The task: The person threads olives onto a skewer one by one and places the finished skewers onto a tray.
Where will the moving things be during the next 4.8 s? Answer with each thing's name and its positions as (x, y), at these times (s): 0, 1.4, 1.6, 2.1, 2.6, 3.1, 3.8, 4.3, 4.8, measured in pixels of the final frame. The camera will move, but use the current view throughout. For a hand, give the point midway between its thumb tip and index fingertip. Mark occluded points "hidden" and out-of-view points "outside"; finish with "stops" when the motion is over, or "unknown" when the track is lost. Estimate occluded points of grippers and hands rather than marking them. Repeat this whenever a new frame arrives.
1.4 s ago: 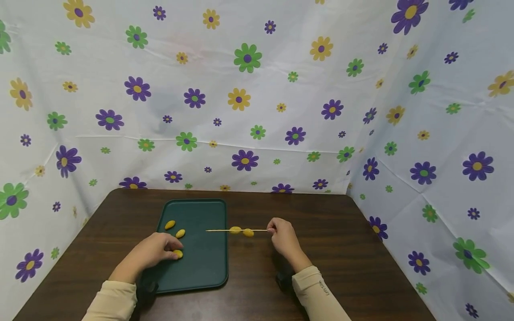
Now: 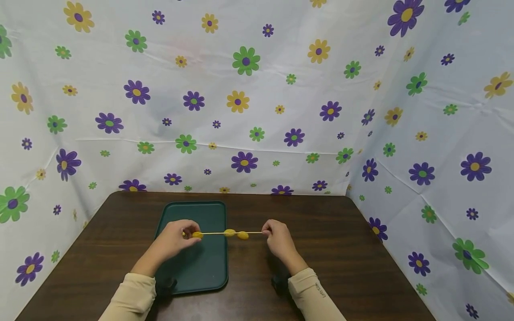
wooden skewer with olives: (234, 233) (229, 235) (229, 235) (226, 237) (225, 237) (225, 233) (221, 234) (220, 239) (220, 239)
yellow olive: (197, 235) (203, 237) (203, 238) (206, 238) (207, 237) (208, 234) (205, 235) hidden hidden
left hand: (198, 240) (203, 243) (205, 243) (208, 244) (209, 244) (207, 238) (202, 236) (226, 245) (228, 246)
right hand: (264, 235) (258, 236) (258, 236) (256, 237) (254, 237) (254, 235) (250, 235) (247, 238) (245, 241)

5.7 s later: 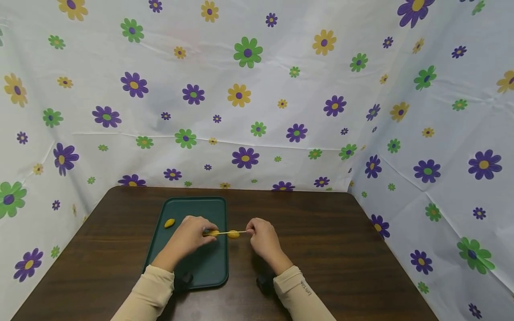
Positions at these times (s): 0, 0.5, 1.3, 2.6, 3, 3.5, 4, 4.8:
wooden skewer with olives: (220, 234) (219, 235) (220, 234) (218, 235) (221, 230) (231, 228) stops
yellow olive: hidden hidden (204, 235) (210, 235) (213, 230) (222, 227) (221, 228) (221, 231)
yellow olive: (180, 232) (180, 232) (180, 232) (180, 232) (180, 232) (180, 233) (185, 232) (193, 233)
left hand: (215, 238) (218, 239) (205, 238) (209, 241) (193, 233) (179, 238) (184, 237) (193, 237)
right hand: (249, 234) (249, 237) (251, 236) (249, 238) (252, 234) (260, 231) stops

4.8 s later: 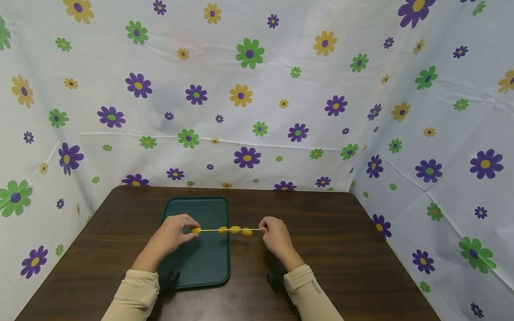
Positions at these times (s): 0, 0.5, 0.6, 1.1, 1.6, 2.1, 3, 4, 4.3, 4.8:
yellow olive: (195, 231) (199, 233) (199, 233) (204, 234) (205, 236) (217, 226) (220, 226) (215, 231) stops
yellow olive: (172, 221) (172, 221) (172, 221) (172, 221) (172, 221) (172, 221) (180, 225) (191, 235) (192, 236) (196, 236)
left hand: (196, 236) (200, 237) (200, 238) (204, 240) (206, 241) (174, 223) (178, 227) (190, 238) (192, 239) (195, 240)

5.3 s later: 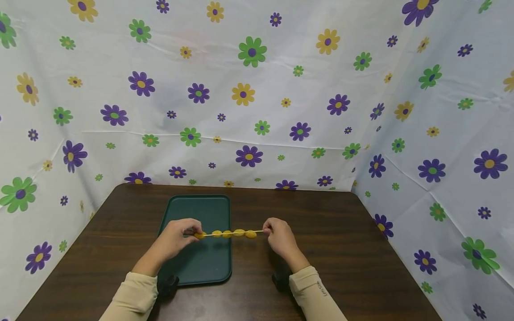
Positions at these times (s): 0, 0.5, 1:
wooden skewer with olives: (236, 233) (233, 234) (225, 236)
yellow olive: (217, 233) (213, 235) (207, 228)
yellow olive: (200, 235) (200, 236) (197, 224)
left hand: (197, 239) (198, 240) (189, 228)
right hand: (265, 233) (262, 234) (250, 250)

